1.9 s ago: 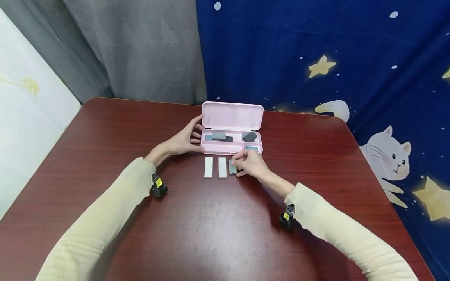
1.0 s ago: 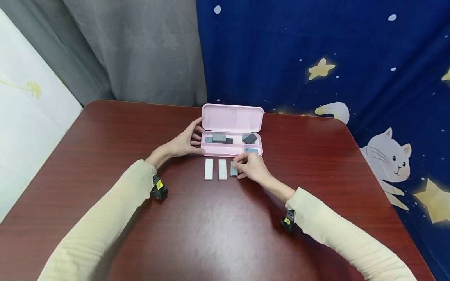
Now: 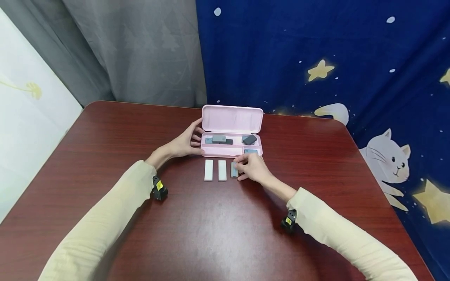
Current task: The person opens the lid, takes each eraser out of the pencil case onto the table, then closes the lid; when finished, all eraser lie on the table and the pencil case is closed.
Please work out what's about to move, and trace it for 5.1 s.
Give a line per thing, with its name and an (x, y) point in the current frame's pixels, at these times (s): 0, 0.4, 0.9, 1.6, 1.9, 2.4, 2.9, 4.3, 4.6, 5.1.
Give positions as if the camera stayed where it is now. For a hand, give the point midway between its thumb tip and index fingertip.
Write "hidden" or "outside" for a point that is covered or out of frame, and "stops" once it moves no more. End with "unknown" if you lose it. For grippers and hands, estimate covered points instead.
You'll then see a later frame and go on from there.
grey eraser: (219, 138) (219, 138) (219, 138) (217, 138) (217, 138) (221, 136) (225, 138) (246, 161) (247, 169) (246, 170)
right hand: (229, 164) (232, 153) (224, 137) (212, 136) (213, 137) (217, 133) (219, 135) (241, 158) (242, 165) (241, 167)

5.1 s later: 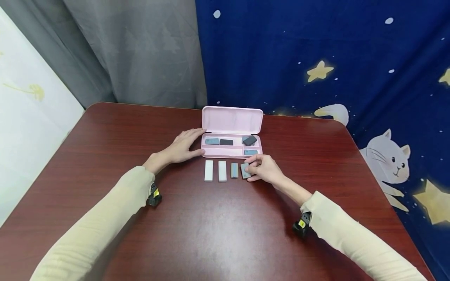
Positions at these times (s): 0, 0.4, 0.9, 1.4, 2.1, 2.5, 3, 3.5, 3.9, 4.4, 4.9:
left hand: (200, 141) (199, 142) (200, 142) (201, 141) (201, 141) (201, 141) (201, 141) (200, 140) (199, 131) (201, 135) (201, 136)
right hand: (241, 167) (241, 167) (241, 168) (242, 168) (245, 166) (247, 159) (245, 144) (246, 137) (250, 137) (245, 139) (243, 137)

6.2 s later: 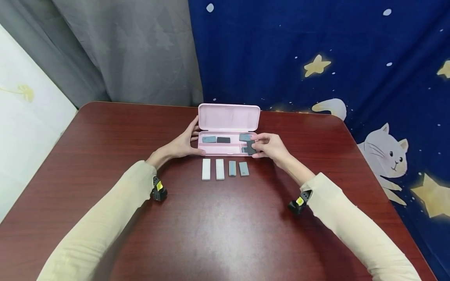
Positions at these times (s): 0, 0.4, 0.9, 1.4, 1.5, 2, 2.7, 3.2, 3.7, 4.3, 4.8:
black eraser: (251, 148) (255, 161) (253, 167) stops
right hand: (247, 142) (251, 157) (250, 164) (251, 165) (251, 165) (252, 165) (250, 151) (241, 146) (240, 149) (240, 148) (241, 141)

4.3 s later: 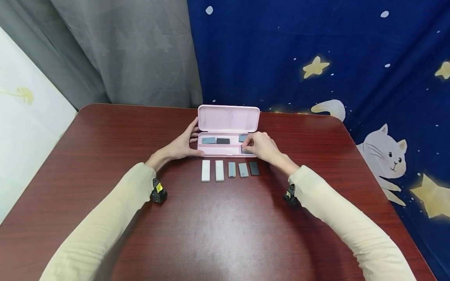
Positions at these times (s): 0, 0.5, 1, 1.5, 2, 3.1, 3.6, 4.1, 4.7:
blue eraser: (246, 150) (247, 148) (246, 151) (237, 169) (218, 194) (210, 194) stops
right hand: (240, 149) (240, 142) (241, 144) (232, 164) (215, 188) (207, 189) (208, 187) (213, 158) (207, 137)

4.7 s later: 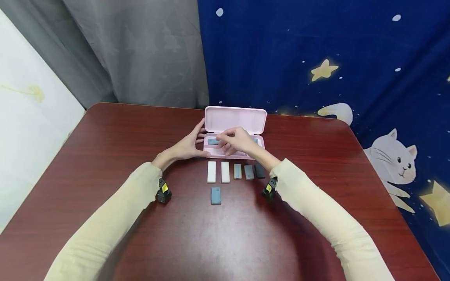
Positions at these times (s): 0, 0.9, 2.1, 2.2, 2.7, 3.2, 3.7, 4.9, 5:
blue eraser: (214, 142) (214, 142) (213, 142) (213, 142) (218, 136) (226, 141) (232, 156) (233, 196) (233, 196)
right hand: (213, 138) (206, 140) (203, 139) (203, 139) (212, 129) (222, 134) (228, 150) (229, 191) (228, 192)

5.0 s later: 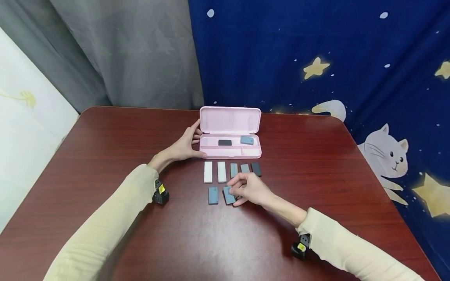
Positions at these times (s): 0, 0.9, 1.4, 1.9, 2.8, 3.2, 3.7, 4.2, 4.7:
right hand: (224, 191) (224, 189) (224, 189) (225, 189) (228, 173) (224, 142) (218, 138) (217, 141) (219, 134)

